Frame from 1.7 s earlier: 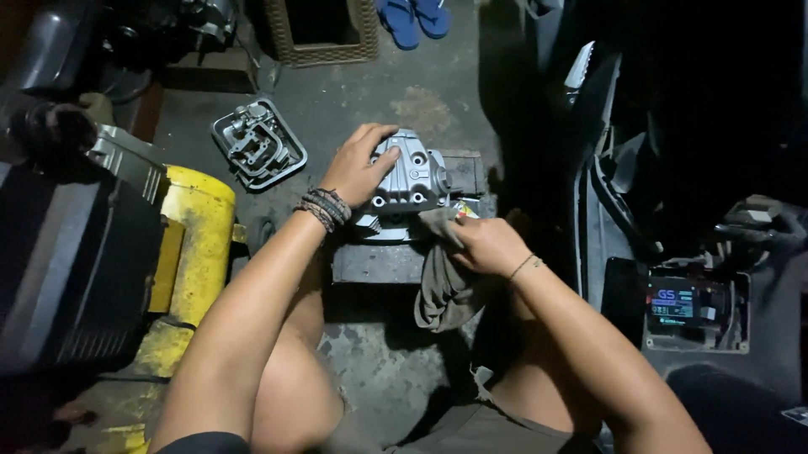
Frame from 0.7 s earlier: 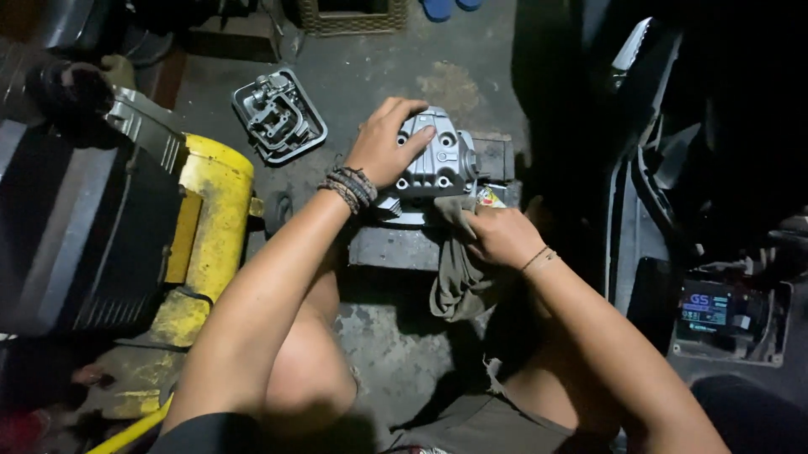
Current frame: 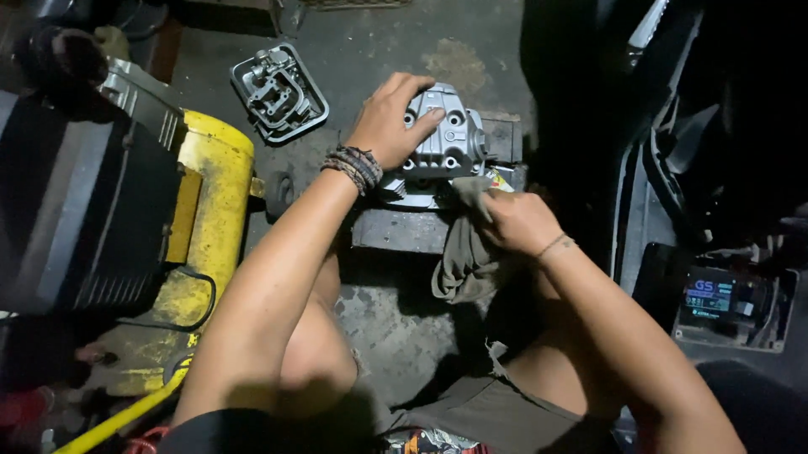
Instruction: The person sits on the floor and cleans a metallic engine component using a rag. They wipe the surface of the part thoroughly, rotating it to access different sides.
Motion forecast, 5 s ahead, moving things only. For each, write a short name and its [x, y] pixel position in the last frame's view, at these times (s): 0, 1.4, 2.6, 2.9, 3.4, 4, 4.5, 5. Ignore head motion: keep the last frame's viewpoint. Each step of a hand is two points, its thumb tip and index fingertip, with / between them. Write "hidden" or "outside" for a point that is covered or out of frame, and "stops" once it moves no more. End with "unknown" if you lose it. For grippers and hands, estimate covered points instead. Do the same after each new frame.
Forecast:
left hand: [439, 112]/[431, 81] [437, 111]/[434, 83] [426, 104]/[432, 81] [427, 101]/[431, 80] [428, 101]/[432, 79] [433, 101]/[434, 79] [433, 104]/[432, 80] [439, 107]/[431, 79]

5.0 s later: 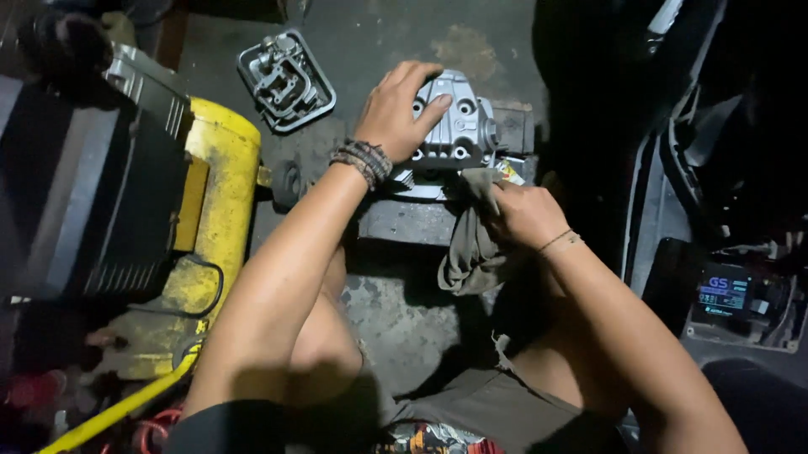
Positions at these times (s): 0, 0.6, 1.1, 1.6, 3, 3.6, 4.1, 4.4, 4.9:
right hand: [492, 212]/[496, 194] [481, 219]/[477, 190] [493, 216]/[498, 193] [478, 216]/[479, 195] [497, 210]/[498, 189] stops

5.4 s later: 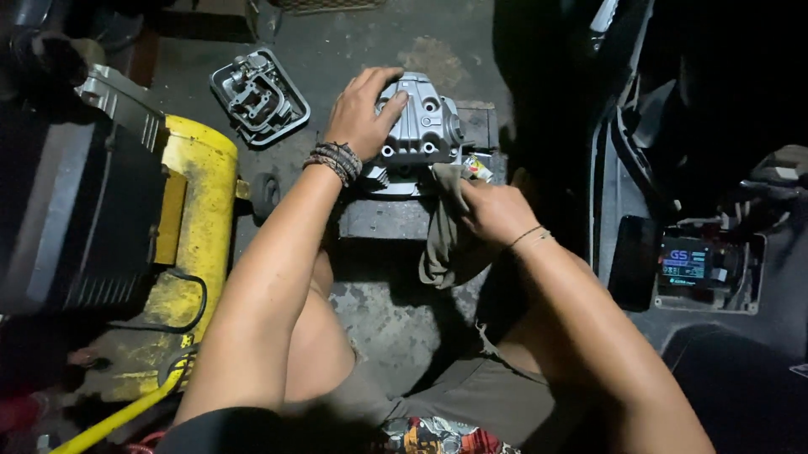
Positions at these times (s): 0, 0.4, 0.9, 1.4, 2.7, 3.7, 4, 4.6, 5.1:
grey-brown rag: [447, 228] [454, 229] [454, 228] [448, 229] [457, 228] [441, 223] [444, 222] [443, 226] [435, 253]
right hand: [468, 213]/[466, 188] [478, 209]/[469, 180] [477, 208]/[466, 178] [465, 211]/[462, 184] [479, 207]/[474, 180] [457, 196]/[454, 181] [464, 198]/[467, 187] [461, 200]/[451, 187] [448, 228]/[450, 199]

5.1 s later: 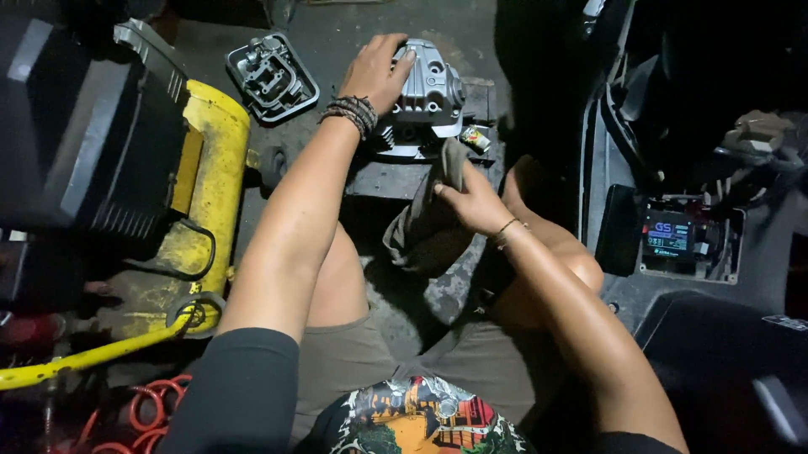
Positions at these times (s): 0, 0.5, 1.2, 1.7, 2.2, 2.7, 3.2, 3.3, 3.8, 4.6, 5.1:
grey-brown rag: [429, 214] [436, 198] [436, 203] [436, 196] [439, 205] [443, 202] [442, 197] [443, 199] [438, 198] [439, 180] [437, 173]
silver engine cylinder head: [415, 98] [406, 107] stops
left hand: [408, 56]/[401, 36] [433, 60]/[415, 50] [433, 62]/[414, 46] stops
right hand: [442, 190]/[444, 165] [433, 186]/[445, 154] [449, 174]/[459, 149] [454, 180]/[462, 164] [460, 161]/[468, 151] [470, 155]/[472, 146] [466, 168]/[467, 149] [467, 150]/[469, 140] [457, 175]/[462, 169] [442, 195]/[452, 180] [438, 199]/[449, 177]

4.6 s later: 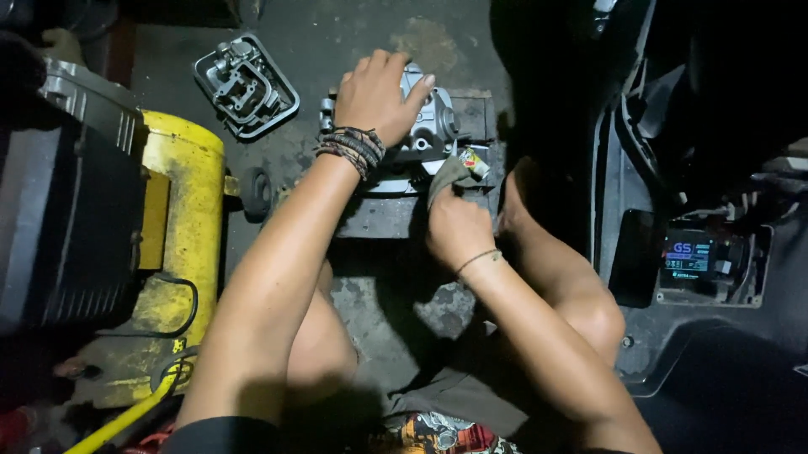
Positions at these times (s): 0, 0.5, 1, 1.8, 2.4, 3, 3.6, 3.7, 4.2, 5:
grey-brown rag: [438, 202] [436, 194] [450, 192] [433, 226] [435, 226] [438, 226] [437, 220] [437, 199] [439, 179] [440, 178]
right hand: [441, 219]/[452, 201] [437, 224]/[448, 198] [432, 213]/[435, 178] [438, 193]/[439, 184] [439, 205]/[436, 195] [447, 206]/[445, 196] [445, 195]/[457, 182] [438, 217]/[453, 185] [439, 198]/[457, 172] [431, 207]/[456, 186]

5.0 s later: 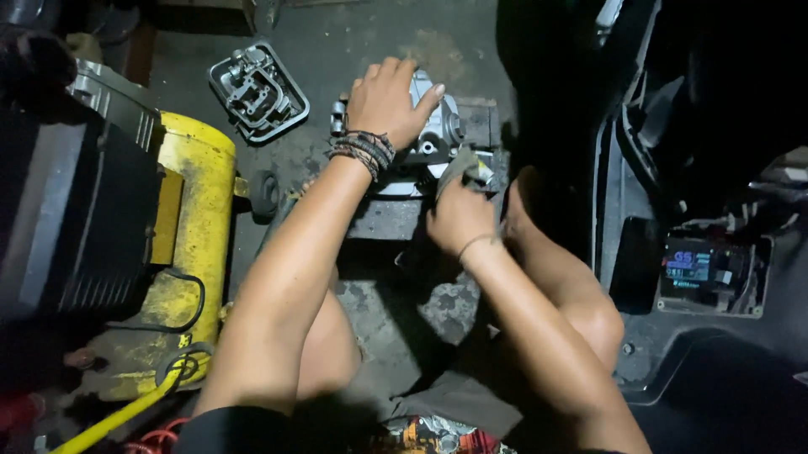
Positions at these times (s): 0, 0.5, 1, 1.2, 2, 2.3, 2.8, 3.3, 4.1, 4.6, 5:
grey-brown rag: [446, 183] [449, 179] [450, 185] [444, 183] [436, 225] [442, 225] [440, 224] [444, 185] [448, 221] [455, 228] [460, 227]
left hand: [438, 88]/[412, 61] [440, 92]/[412, 63] [438, 88]/[411, 60] [438, 90]/[411, 62] [437, 91]/[410, 62] [437, 89]/[411, 58] [435, 93]/[405, 65] [436, 91]/[410, 61] [438, 91]/[413, 58] [431, 87]/[409, 58] [410, 82]/[406, 60]
right hand: [437, 211]/[461, 191] [443, 202]/[465, 184] [438, 225]/[465, 180] [429, 218]/[457, 193] [455, 225]/[465, 196] [465, 204]/[475, 177] [464, 180]/[467, 176] [449, 202]/[461, 184] [469, 215]/[446, 186] [482, 212]/[470, 189] [490, 214]/[480, 191]

